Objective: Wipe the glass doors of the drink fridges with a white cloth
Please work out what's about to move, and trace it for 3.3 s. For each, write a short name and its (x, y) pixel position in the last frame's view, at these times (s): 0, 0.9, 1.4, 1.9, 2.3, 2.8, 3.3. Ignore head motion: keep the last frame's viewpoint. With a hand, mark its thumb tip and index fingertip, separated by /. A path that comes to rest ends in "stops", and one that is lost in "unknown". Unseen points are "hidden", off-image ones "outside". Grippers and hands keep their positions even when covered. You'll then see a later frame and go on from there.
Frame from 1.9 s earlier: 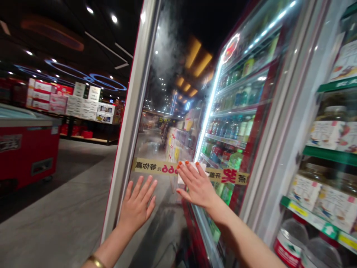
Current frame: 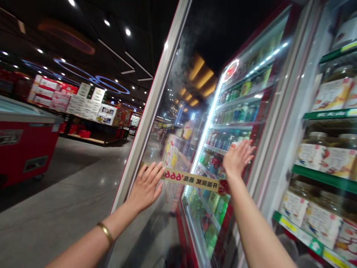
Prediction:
white cloth: (240, 149) (239, 173) (222, 184) (186, 217) (189, 225) (194, 223) (206, 211)
left hand: (163, 183)/(165, 168) (164, 184)/(166, 168) (163, 183)/(166, 167) (161, 187)/(165, 172) (156, 215)/(160, 202) stops
right hand: (227, 147)/(236, 130) (220, 171)/(241, 164) (206, 192)/(222, 182) (184, 224)/(185, 208) (189, 232)/(188, 214) (187, 228)/(188, 214) (191, 215)/(197, 201)

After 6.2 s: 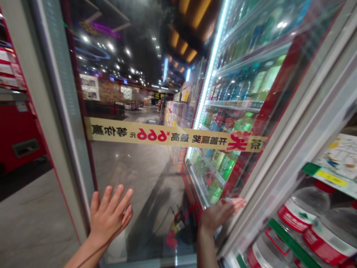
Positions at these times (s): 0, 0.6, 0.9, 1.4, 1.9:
white cloth: (231, 204) (179, 160) (166, 135) (193, 128) (225, 165)
left hand: (132, 201)/(131, 191) (127, 208)/(109, 202) (130, 206)/(111, 202) (135, 207)/(120, 201) (134, 209)/(114, 201)
right hand: (194, 201)/(206, 189) (167, 175)/(166, 158) (151, 155)/(141, 136) (178, 145)/(174, 125) (207, 174)/(206, 158)

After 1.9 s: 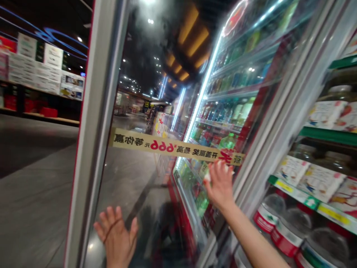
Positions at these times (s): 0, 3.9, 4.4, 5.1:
white cloth: (218, 173) (221, 142) (221, 145) (224, 144)
right hand: (203, 181)/(204, 167) (189, 148)/(215, 127) (189, 148)/(215, 127) (208, 150)/(226, 132)

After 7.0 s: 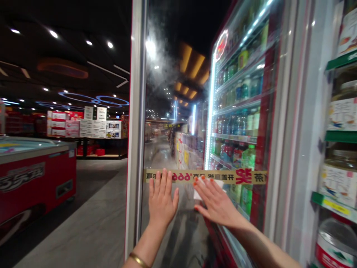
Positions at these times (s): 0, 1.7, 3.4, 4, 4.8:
white cloth: (206, 190) (216, 248) outside (191, 231) (252, 164)
left hand: (177, 187)/(170, 173) (175, 187)/(171, 173) (171, 195)/(176, 180) (158, 215)/(159, 198) (163, 221)/(158, 202)
right hand: (197, 192)/(197, 174) (170, 253)/(171, 234) outside/(151, 265) (192, 232)/(197, 219) (234, 174)/(250, 160)

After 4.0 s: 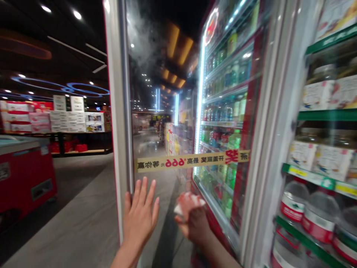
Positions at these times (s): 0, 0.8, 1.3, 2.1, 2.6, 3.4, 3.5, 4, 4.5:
white cloth: (189, 206) (241, 143) (254, 126) (192, 138) (228, 126) (185, 117) (189, 128) (208, 137) (199, 174)
left hand: (156, 197)/(156, 181) (161, 202)/(156, 185) (168, 197)/(156, 186) (167, 137)/(156, 112) (175, 136)/(171, 110) (173, 139)/(163, 113) (170, 142)/(162, 118) (172, 173)/(168, 153) (138, 200)/(134, 182)
right hand: (189, 207)/(193, 195) (225, 154)/(240, 139) (237, 131)/(251, 118) (190, 139)/(184, 120) (216, 125)/(219, 109) (183, 122)/(181, 103) (186, 131)/(181, 112) (199, 140)/(198, 120) (192, 175)/(185, 161)

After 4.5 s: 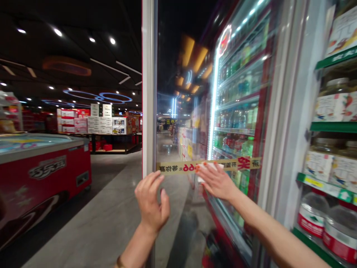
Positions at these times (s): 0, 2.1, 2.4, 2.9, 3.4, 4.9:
white cloth: (208, 173) hidden hidden hidden hidden outside
red-framed glass fridge door with yellow banner: (206, 137) hidden outside stops

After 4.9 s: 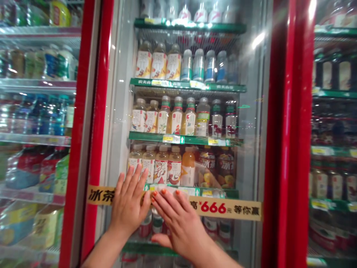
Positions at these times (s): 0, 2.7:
white cloth: (170, 204) (102, 223)
left hand: (147, 190)/(148, 171) (132, 227)/(110, 217)
right hand: (155, 228)/(160, 191) (221, 223)/(231, 205)

